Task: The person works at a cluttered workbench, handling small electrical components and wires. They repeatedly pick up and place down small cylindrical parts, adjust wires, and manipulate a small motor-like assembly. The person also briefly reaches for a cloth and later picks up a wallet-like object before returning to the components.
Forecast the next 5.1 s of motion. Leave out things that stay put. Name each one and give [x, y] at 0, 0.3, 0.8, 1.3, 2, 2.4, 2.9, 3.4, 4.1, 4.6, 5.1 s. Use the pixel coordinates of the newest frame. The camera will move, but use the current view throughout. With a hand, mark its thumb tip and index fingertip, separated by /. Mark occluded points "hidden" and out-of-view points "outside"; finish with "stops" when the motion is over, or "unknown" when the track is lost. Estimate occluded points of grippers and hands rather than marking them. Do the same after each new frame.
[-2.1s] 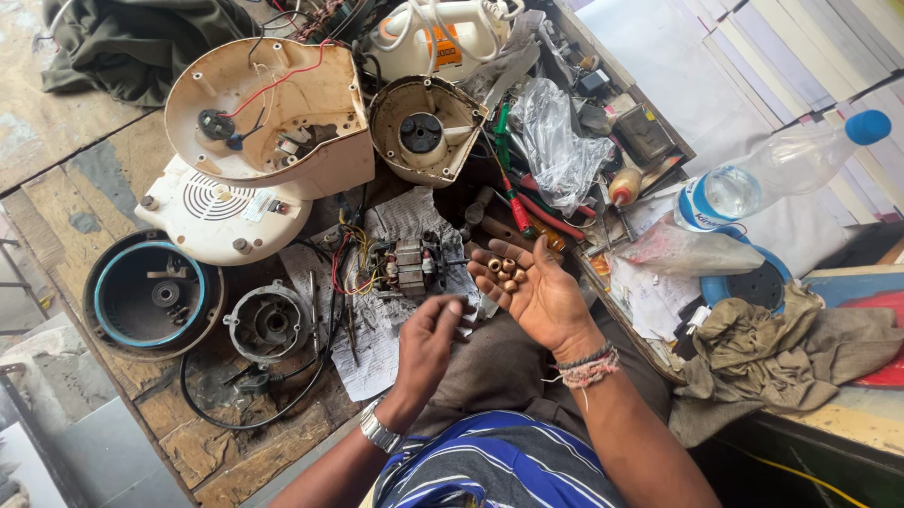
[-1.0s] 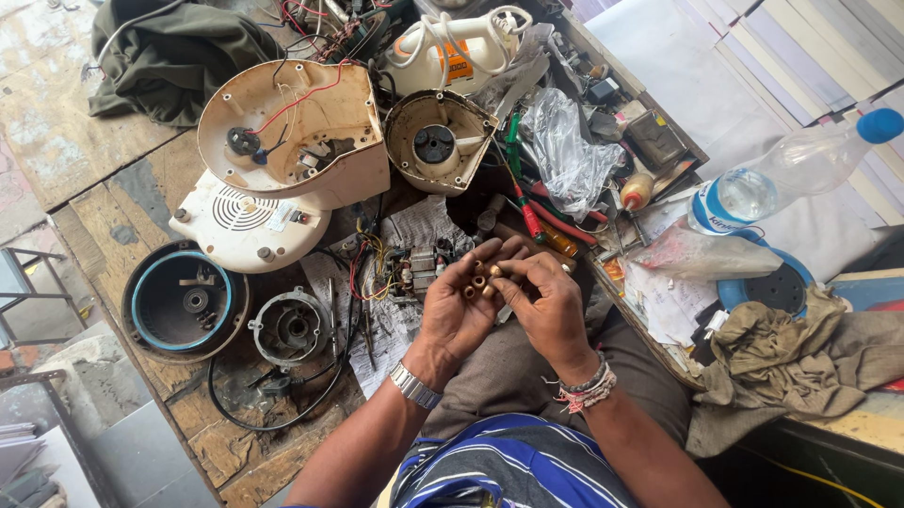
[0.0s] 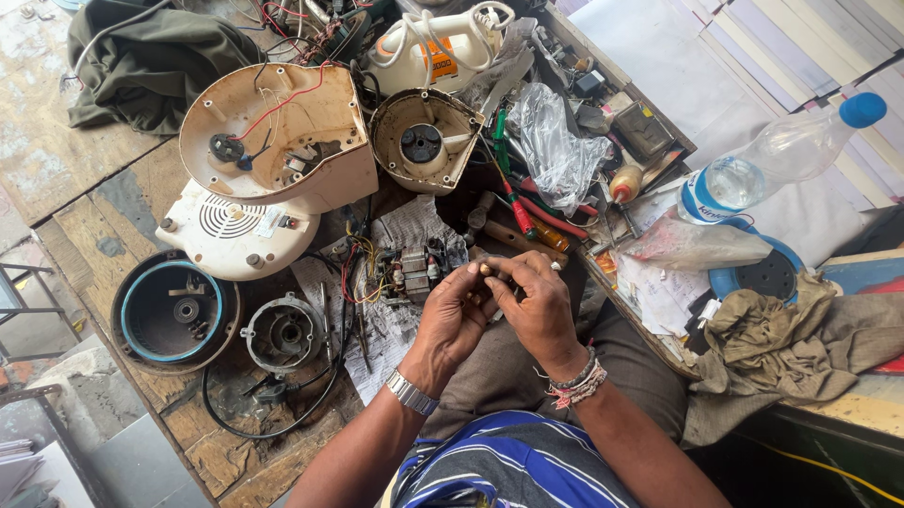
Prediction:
handful of small brass bushings: [476, 296] [468, 295] [455, 292] [457, 290] hidden hidden hidden hidden hidden [440, 311] [450, 310]
small brass bushing: [484, 268] [479, 267] [465, 262] [468, 264] [489, 302] [492, 266] [472, 261] [465, 264] [471, 262] hidden hidden
small clear plastic bag: hidden [507, 268] [506, 264] [612, 244] hidden hidden hidden hidden hidden hidden hidden
left hand: [470, 266]/[485, 265] [464, 264]/[480, 267] [452, 261]/[464, 261] [456, 261]/[467, 265] [475, 297]/[485, 301] [458, 302]/[461, 306] [420, 285]/[418, 263] [416, 282]/[418, 263] [416, 283]/[418, 266] [412, 277]/[462, 277] [427, 261]/[479, 270]
right hand: [488, 280]/[488, 261] [510, 268]/[519, 255] [498, 294]/[498, 277] [638, 245]/[636, 246] [487, 314]/[484, 288] [486, 274]/[489, 261] [471, 267]/[470, 255] [460, 277]/[463, 251] [469, 272]/[470, 254] [497, 273]/[501, 250] [470, 293]/[466, 271]

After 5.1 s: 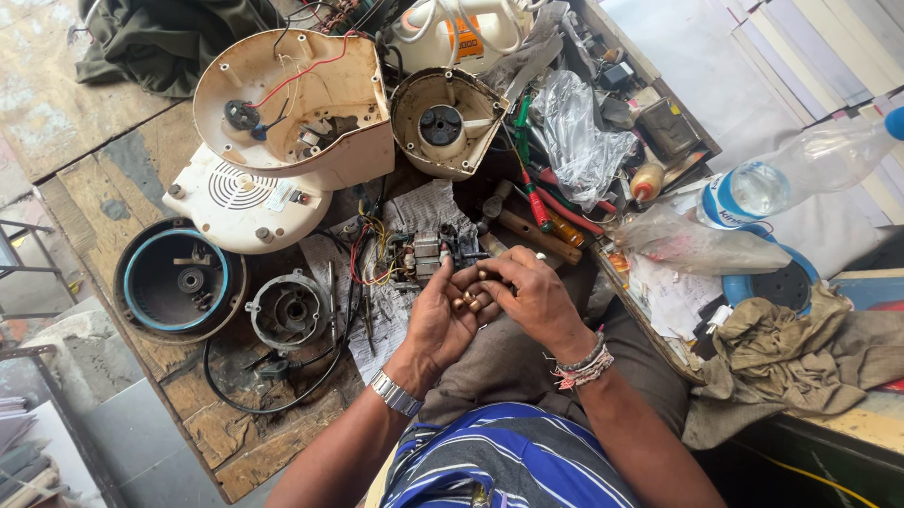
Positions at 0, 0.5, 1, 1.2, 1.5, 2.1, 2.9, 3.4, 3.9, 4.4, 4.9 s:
handful of small brass bushings: [465, 301] [465, 306] hidden hidden hidden hidden hidden hidden hidden hidden [486, 325]
small brass bushing: [483, 275] [498, 264] [497, 252] [490, 252] [480, 252] stops
left hand: [444, 249]/[497, 261] [465, 277]/[486, 274] [389, 266]/[375, 249] [399, 279]/[374, 255] [398, 277]/[381, 256] [404, 282]/[380, 256] [408, 284]/[378, 255] [409, 287]/[368, 257] [408, 285]/[374, 257] [411, 287]/[419, 284] [473, 293]/[429, 262]
right hand: [486, 284]/[483, 262] [499, 280]/[496, 259] [494, 262]/[493, 245] [489, 264]/[488, 246] [478, 262]/[477, 252] [480, 261]/[479, 247] [479, 257]/[476, 245] [470, 263]/[475, 246] [484, 256]/[475, 248] [485, 277]/[493, 267] [484, 298]/[476, 308]

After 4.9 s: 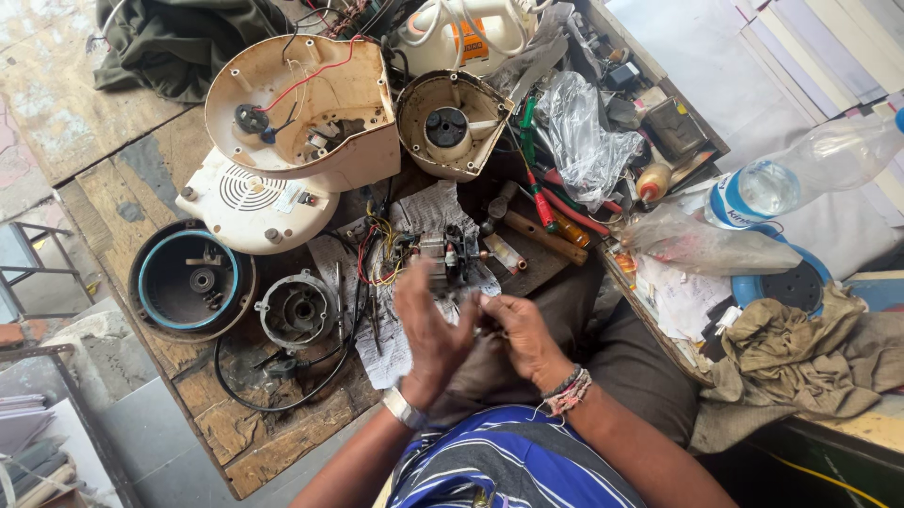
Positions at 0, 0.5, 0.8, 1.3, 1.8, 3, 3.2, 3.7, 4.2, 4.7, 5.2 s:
small brass bushing: [483, 254] [483, 254] [483, 254] [483, 254] [455, 245] [445, 255] [449, 251] [457, 255] hidden hidden hidden
small electric motor with wires: [431, 257] [429, 251] [418, 242] [415, 242] [414, 241] [415, 243] [414, 240] [416, 243] [414, 244] [420, 243] [423, 253]
stained newspaper sheet: [393, 308] [393, 308] [426, 297] stops
left hand: [475, 292]/[430, 261] [456, 269]/[377, 215] [440, 256]/[350, 198] [430, 262]/[355, 203] [434, 259]/[367, 201] [446, 264]/[377, 204] [447, 263]/[378, 205] [448, 264]/[379, 209] [449, 263]/[376, 209] [449, 265]/[374, 208] [444, 287]/[380, 221]
right hand: [487, 298]/[479, 308] [502, 275]/[506, 267] [475, 278]/[487, 267] [487, 269]/[500, 249] [464, 252]/[467, 241] [459, 253]/[471, 260] [465, 259]/[468, 245] [468, 261]/[472, 244] [494, 266]/[496, 258] [461, 280]/[465, 273] [482, 248]/[486, 254]

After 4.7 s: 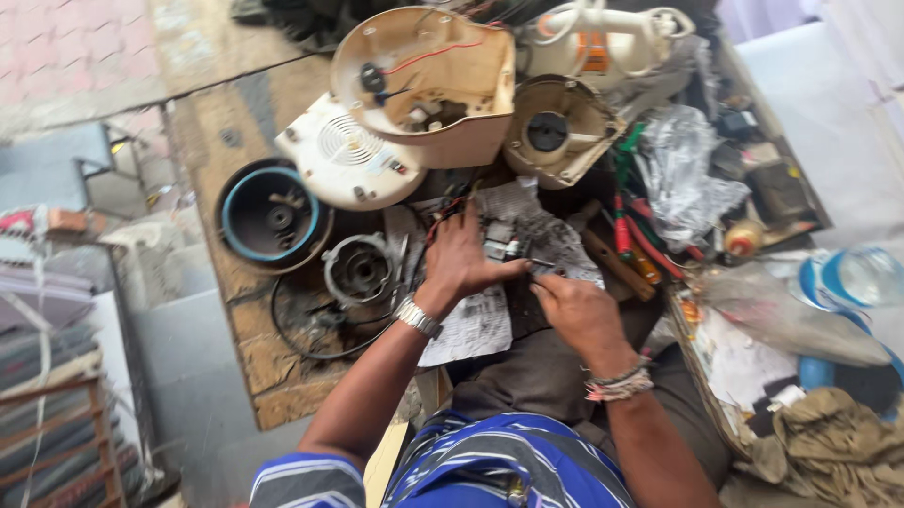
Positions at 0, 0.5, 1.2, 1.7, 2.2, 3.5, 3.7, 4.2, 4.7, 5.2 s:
dark green cloth: [318, 17] [318, 17] [318, 17] [318, 17] [318, 17] outside [300, 19] [256, 52] [238, 78] [243, 80]
left hand: [525, 269]/[465, 194] [517, 289]/[471, 209] [179, 141]/[211, 150] [203, 176]/[181, 154] [156, 169]/[197, 181] [291, 44]/[294, 53] [248, 90]/[250, 93] [223, 130]/[237, 111] [196, 139]/[196, 134] [522, 246]/[466, 169]
right hand: [534, 287]/[538, 281] [560, 261]/[561, 268] [568, 258]/[562, 260] [548, 268]/[543, 268] [544, 271]/[540, 269] [591, 322]/[586, 321] [593, 316]/[587, 315] [587, 314]/[582, 316] [595, 311]/[590, 309] [621, 268]/[606, 258]

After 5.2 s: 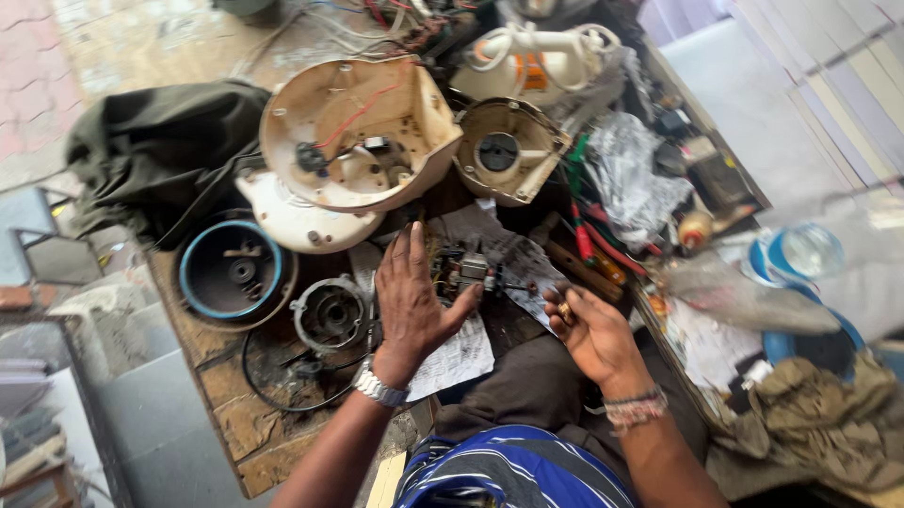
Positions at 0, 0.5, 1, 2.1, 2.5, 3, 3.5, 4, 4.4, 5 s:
left hand: [474, 286]/[412, 219] [500, 297]/[452, 225] [499, 297]/[455, 223] [490, 297]/[447, 218] stops
right hand: [573, 294]/[558, 285] [564, 292]/[552, 278] [545, 304]/[544, 291] [533, 295]/[531, 287] [527, 295]/[524, 297] [515, 298]/[513, 289] [512, 286]/[525, 306] [515, 293]/[525, 311] [511, 304]/[515, 299] [550, 306]/[557, 294]

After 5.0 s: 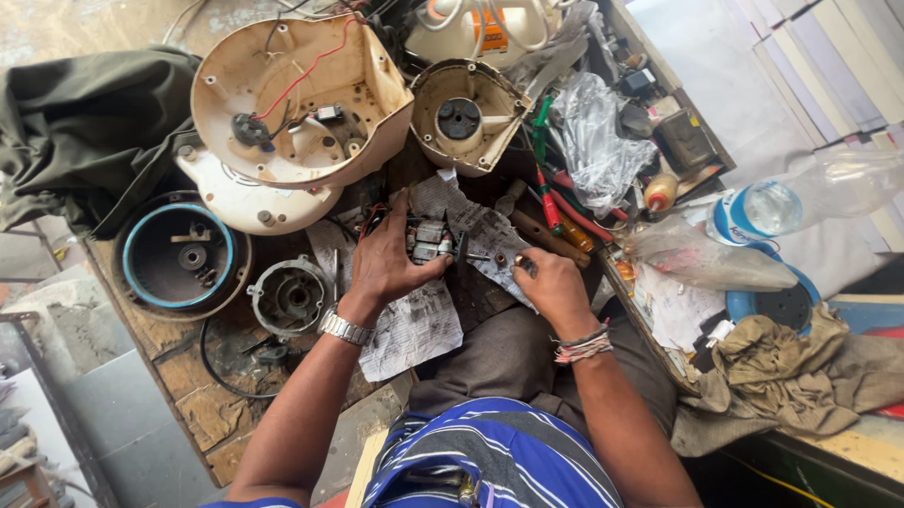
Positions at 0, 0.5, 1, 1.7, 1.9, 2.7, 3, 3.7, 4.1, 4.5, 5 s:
right hand: [511, 268]/[518, 255] [523, 257]/[517, 248] [477, 265]/[488, 253] [471, 267]/[478, 255] [472, 266]/[478, 254] [520, 256]/[519, 242] [490, 267]/[487, 250] [468, 265]/[474, 248] [469, 263]/[475, 247] [465, 263]/[472, 251] [467, 256]/[475, 256]

